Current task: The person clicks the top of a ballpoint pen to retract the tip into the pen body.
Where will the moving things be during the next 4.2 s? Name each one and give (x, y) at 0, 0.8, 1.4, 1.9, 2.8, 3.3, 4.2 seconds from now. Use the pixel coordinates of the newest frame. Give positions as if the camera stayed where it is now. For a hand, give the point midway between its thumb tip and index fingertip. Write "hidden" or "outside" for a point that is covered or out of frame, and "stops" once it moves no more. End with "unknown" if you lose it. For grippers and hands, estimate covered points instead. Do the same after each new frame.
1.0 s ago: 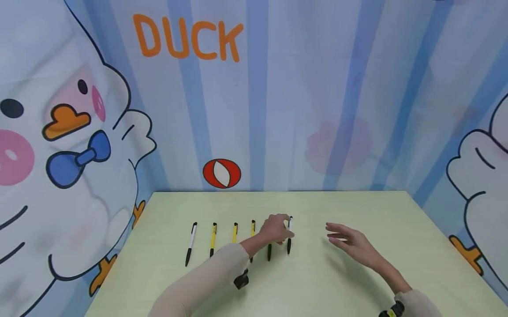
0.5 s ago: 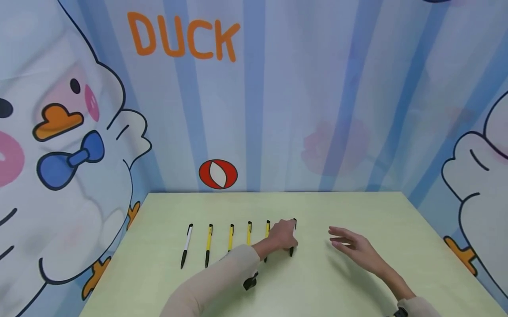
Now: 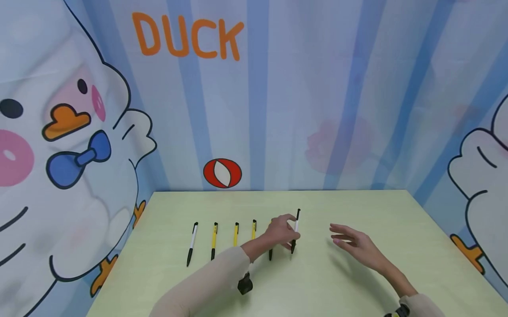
white and black ballpoint pen: (295, 232) (274, 236) (274, 239) (279, 243) (274, 237) (265, 237) (270, 237)
left hand: (294, 223) (272, 226) (273, 225) (278, 229) (272, 222) (264, 223) (270, 224)
right hand: (325, 227) (317, 225) (295, 224) (278, 229) (274, 224) (290, 220) (322, 226)

